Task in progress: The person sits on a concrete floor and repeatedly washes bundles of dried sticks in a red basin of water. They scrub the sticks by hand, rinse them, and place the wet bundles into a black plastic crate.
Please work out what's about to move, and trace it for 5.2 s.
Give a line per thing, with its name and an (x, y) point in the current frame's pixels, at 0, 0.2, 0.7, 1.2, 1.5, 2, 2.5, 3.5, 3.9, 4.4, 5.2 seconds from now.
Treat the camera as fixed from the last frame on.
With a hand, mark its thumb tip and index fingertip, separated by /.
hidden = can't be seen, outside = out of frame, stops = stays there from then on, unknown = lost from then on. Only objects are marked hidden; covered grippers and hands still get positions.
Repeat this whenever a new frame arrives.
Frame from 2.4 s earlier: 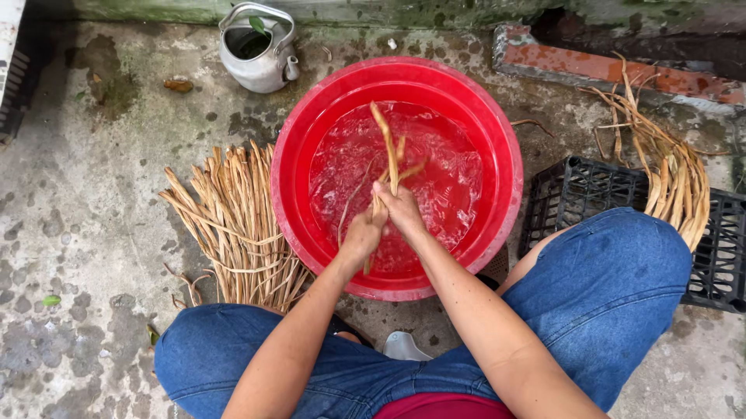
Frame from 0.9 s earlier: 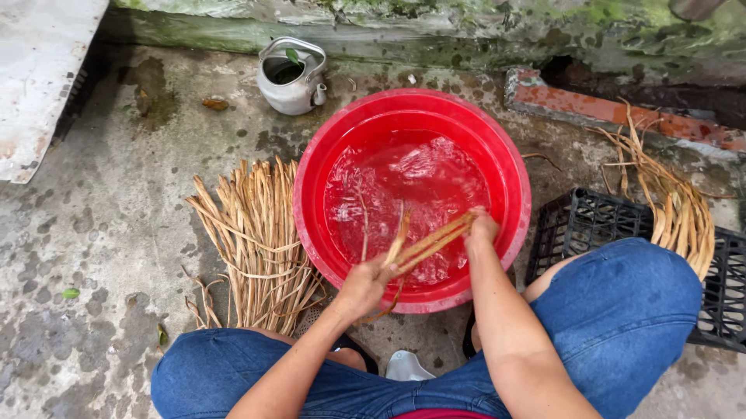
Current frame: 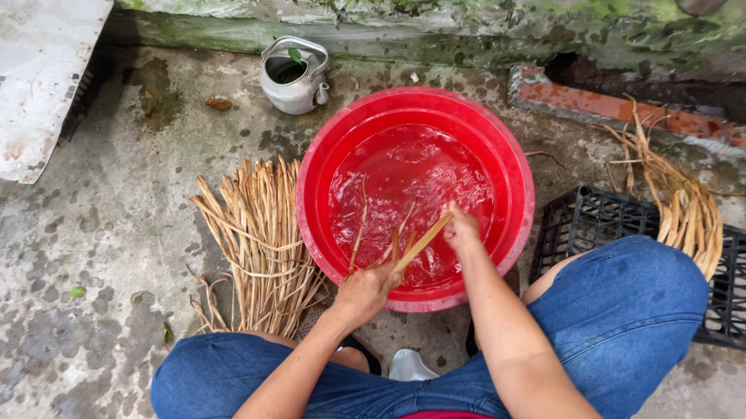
bundle of dried tan stalks: (410, 250) (408, 235) (386, 238) (400, 258) (334, 229) (411, 269) (394, 242) (402, 254) (398, 197) (336, 221) (380, 263)
left hand: (394, 277)/(394, 266) (379, 262)/(375, 235) (379, 254)/(380, 248) (369, 268)/(378, 269) (337, 237)/(346, 236) (404, 292)/(399, 289) (381, 269)/(381, 277) (392, 277)/(384, 300) (358, 236)/(342, 221) (347, 221)/(364, 222) (325, 300)/(323, 325)
right hand: (449, 198)/(439, 209) (485, 196)/(475, 200) (386, 216)/(374, 230) (476, 195)/(461, 201) (402, 211)/(375, 234) (417, 215)/(411, 216) (434, 194)/(414, 204) (403, 213)/(402, 222) (494, 172)/(480, 181) (361, 268)/(352, 234) (474, 202)/(463, 199)

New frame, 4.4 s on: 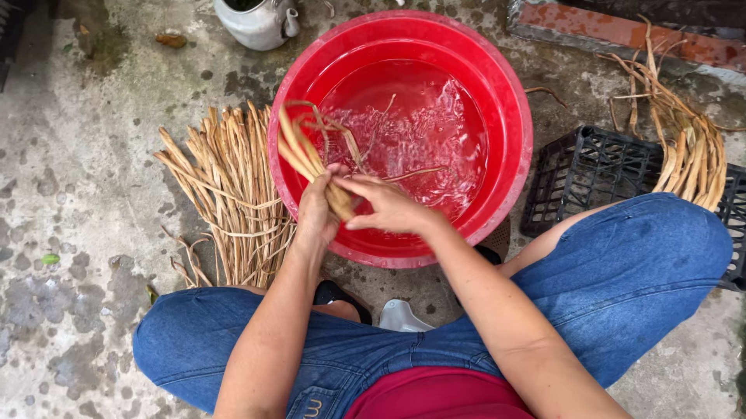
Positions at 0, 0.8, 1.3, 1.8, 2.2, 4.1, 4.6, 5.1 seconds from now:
bundle of dried tan stalks: (317, 172) (367, 215) (319, 113) (376, 123) (378, 127) outside (646, 227) hidden
left hand: (329, 172)/(348, 172) (309, 257)/(310, 282) (307, 195)/(309, 199) (366, 202)/(357, 205) (380, 195)/(370, 192) (312, 162)/(320, 159) (315, 167)/(319, 164) (203, 149)/(200, 139)
right hand: (346, 222)/(335, 186) (464, 145)/(453, 142) (450, 139)/(461, 132) (411, 183)/(420, 173) (383, 194)/(390, 188) outside (639, 282)/(665, 280) (526, 99)/(524, 72)

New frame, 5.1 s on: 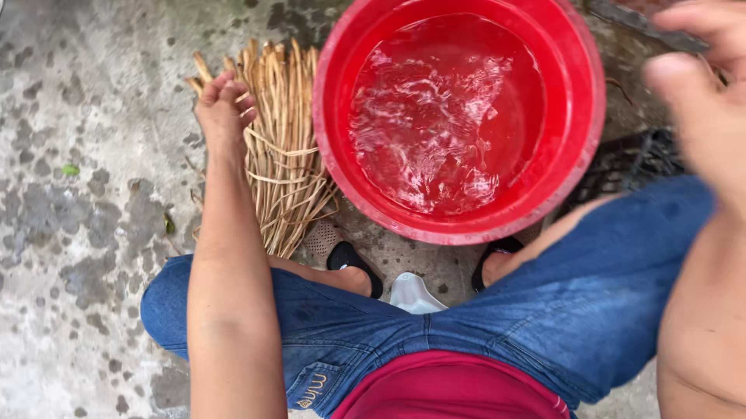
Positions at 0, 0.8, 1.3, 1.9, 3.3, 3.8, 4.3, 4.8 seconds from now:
bundle of dried tan stalks: hidden (258, 164) (255, 164) (211, 131) outside (449, 50) (444, 50) (447, 74)
left hand: (234, 82)/(233, 72) (280, 157)/(259, 175) (276, 164)/(279, 170) (225, 134)/(224, 131) (184, 124)/(144, 89) (329, 147)/(327, 124) (369, 177)/(368, 156) (379, 186)/(378, 166)
right hand: (607, 84)/(613, 51) (533, 138)/(531, 110) (529, 138)/(526, 112) (533, 140)/(530, 113) (551, 50)/(548, 43) (452, 150)/(473, 129) (467, 144)/(483, 142) (441, 161)/(441, 162)

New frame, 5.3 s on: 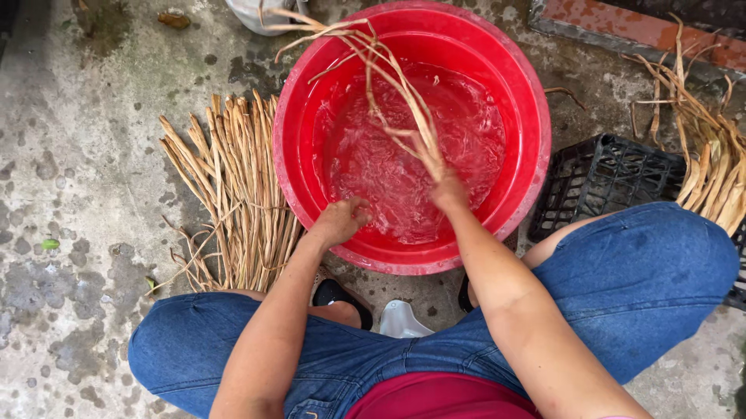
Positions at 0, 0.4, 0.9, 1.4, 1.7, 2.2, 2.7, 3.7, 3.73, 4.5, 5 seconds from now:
bundle of dried tan stalks: (399, 87) (392, 104) (391, 111) (394, 172) (376, 149) (383, 188) (277, 89) (389, 166) (387, 169) (361, 157) (387, 204)
left hand: (369, 217)/(365, 203) (377, 178)/(384, 183) (400, 215)/(401, 233) (316, 223)/(326, 217) (336, 200)/(340, 204) (299, 233)/(308, 238) (243, 203)/(253, 208) (364, 226)/(370, 242) (359, 228)/(365, 243) (334, 204)/(346, 221) (333, 257)/(332, 277)
right hand: (427, 185)/(435, 179) (378, 176)/(373, 190) (408, 161)/(401, 165) (490, 115)/(474, 123) (398, 146)/(384, 157) (483, 123)/(472, 126) (446, 113)/(421, 132) (429, 136)/(420, 154) (436, 132)/(428, 149) (379, 144)/(365, 161) (452, 134)/(444, 129)

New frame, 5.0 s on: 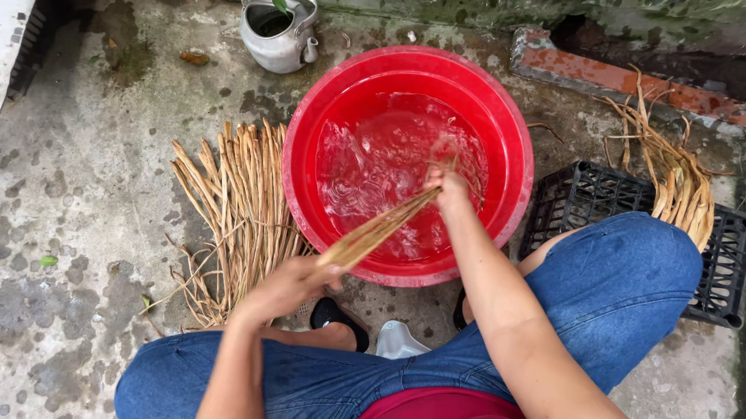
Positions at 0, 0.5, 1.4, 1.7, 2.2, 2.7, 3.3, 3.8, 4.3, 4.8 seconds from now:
bundle of dried tan stalks: (385, 225) (358, 176) (399, 220) (348, 219) (329, 173) (380, 229) (272, 217) (308, 194) (423, 182) (413, 184)
left hand: (333, 270)/(331, 291) (229, 250)/(241, 264) (351, 271)/(348, 277) (218, 275)/(228, 283) (301, 229)/(297, 244) (308, 280)/(315, 282) (156, 286)/(149, 299) (245, 194)/(242, 193) (367, 200)/(361, 181) (383, 204)/(380, 199)
right hand: (444, 163)/(437, 159) (519, 94)/(517, 92) (417, 169)/(411, 170) (487, 152)/(477, 147) (387, 162)/(374, 175) (425, 167)/(418, 164) (461, 155)/(468, 167) (370, 207)/(318, 187) (437, 200)/(440, 192) (414, 203)/(408, 208)

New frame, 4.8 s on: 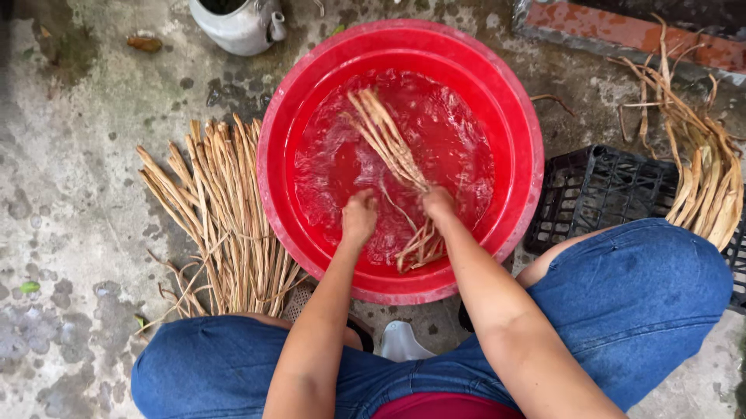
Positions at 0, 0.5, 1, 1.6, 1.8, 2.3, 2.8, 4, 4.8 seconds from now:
bundle of dried tan stalks: (408, 169) (381, 175) (409, 217) (407, 205) (407, 205) (412, 204) (384, 207) (350, 197) (402, 210)
left hand: (377, 196)/(373, 188) (372, 180)/(376, 186) (392, 251)/(394, 245) (386, 256)/(387, 235) (383, 259)/(380, 249) (378, 260)/(376, 260) (362, 259)/(369, 256) (350, 231)/(361, 228) (376, 239)/(383, 235)
right hand: (411, 190)/(404, 196) (365, 178)/(359, 192) (430, 150)/(421, 161) (410, 153)/(407, 140) (410, 149)/(407, 132) (443, 125)/(442, 119) (541, 89)/(544, 85) (440, 145)/(406, 170) (482, 142)/(453, 148)

